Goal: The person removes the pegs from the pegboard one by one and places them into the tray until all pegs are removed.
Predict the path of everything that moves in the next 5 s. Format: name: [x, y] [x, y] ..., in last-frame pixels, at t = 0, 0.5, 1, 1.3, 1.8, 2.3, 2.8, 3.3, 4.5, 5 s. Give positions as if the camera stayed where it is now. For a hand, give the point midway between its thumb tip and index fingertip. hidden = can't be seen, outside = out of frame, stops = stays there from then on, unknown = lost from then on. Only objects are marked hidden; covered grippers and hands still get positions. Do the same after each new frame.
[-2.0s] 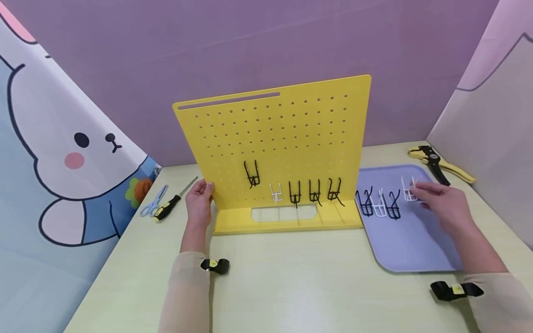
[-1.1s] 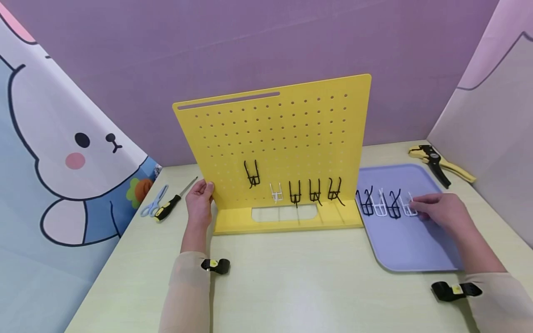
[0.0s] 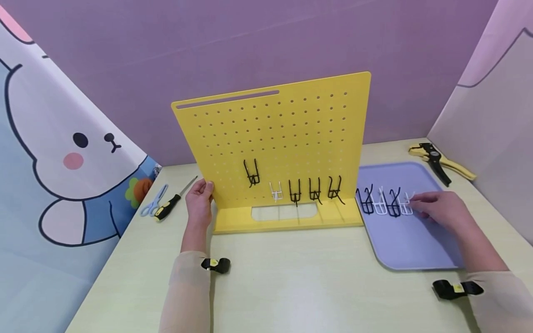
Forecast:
black wire pegboard hook: [252, 175] [252, 175] [252, 175] [252, 175] [252, 175] [252, 175] [252, 175] [249, 178] [251, 179] [266, 180]
right hand: [412, 201] [419, 169] [383, 149] [355, 149] [306, 158] [272, 169] [257, 173] [254, 176] [252, 177] [267, 179]

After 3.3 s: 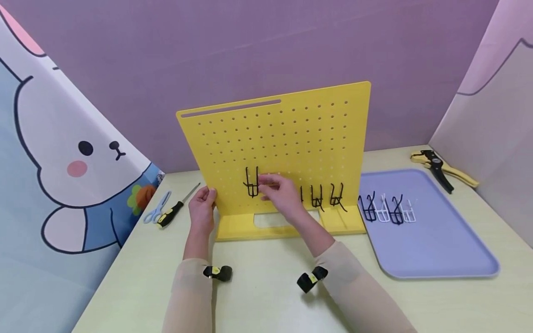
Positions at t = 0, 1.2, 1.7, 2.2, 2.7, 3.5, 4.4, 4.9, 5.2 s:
black wire pegboard hook: [252, 184] [253, 185] [268, 186] [298, 186] [332, 188] [389, 189] [424, 193] [422, 207] [422, 210]
right hand: [256, 182] [254, 183] [270, 186] [300, 183] [335, 185] [393, 186] [427, 190] [426, 204] [427, 207]

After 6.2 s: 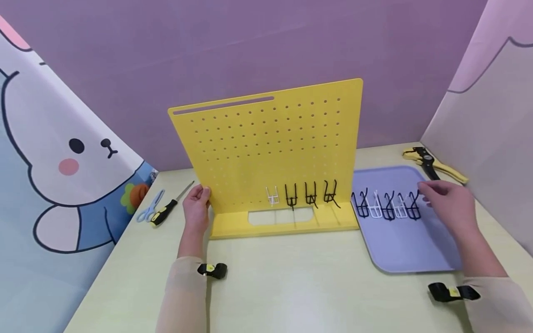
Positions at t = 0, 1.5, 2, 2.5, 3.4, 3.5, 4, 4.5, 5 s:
black wire pegboard hook: [330, 193] [330, 193] [330, 194] [331, 195] [351, 212] [355, 214] [370, 225] [374, 235] [372, 232]
right hand: [420, 184] [334, 195] [332, 195] [332, 195] [353, 209] [357, 213] [370, 222] [374, 231] [379, 226]

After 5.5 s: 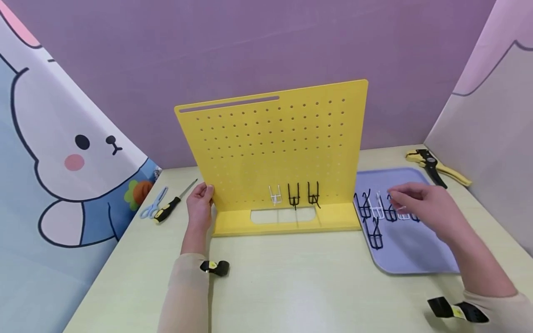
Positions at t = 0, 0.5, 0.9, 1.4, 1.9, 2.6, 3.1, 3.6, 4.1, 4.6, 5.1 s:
black wire pegboard hook: [313, 194] [313, 194] [313, 194] [313, 194] [313, 194] [313, 197] [314, 197] [314, 194] [337, 193] [370, 197] [389, 212]
right hand: [389, 194] [354, 183] [334, 188] [322, 193] [316, 197] [315, 197] [315, 196] [316, 191] [339, 192] [374, 196] [394, 208]

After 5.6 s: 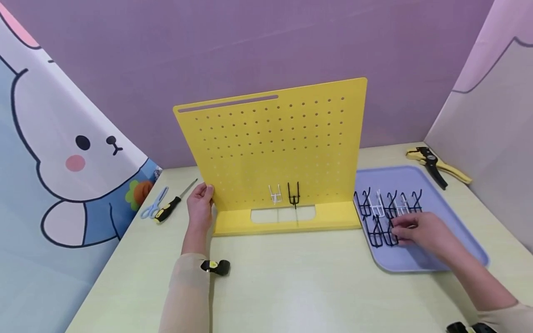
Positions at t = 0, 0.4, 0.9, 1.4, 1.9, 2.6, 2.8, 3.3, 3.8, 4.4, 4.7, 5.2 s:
black wire pegboard hook: [294, 195] [294, 195] [294, 195] [294, 195] [294, 195] [294, 195] [294, 195] [293, 196] [293, 197] [293, 197] [292, 197] [306, 197]
right hand: [392, 229] [392, 231] [395, 228] [395, 190] [339, 189] [302, 198] [299, 197] [294, 197] [293, 197] [293, 196] [292, 195] [308, 194]

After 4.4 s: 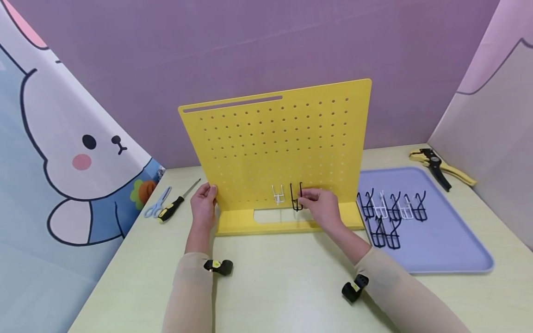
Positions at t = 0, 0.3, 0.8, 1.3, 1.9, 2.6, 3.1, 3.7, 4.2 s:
black wire pegboard hook: [297, 198] [295, 197] [309, 198] [356, 192] [399, 196] [414, 221] [411, 235] stops
right hand: [296, 197] [295, 196] [311, 194] [358, 188] [402, 194] [416, 219] [413, 229] [410, 230] [410, 182]

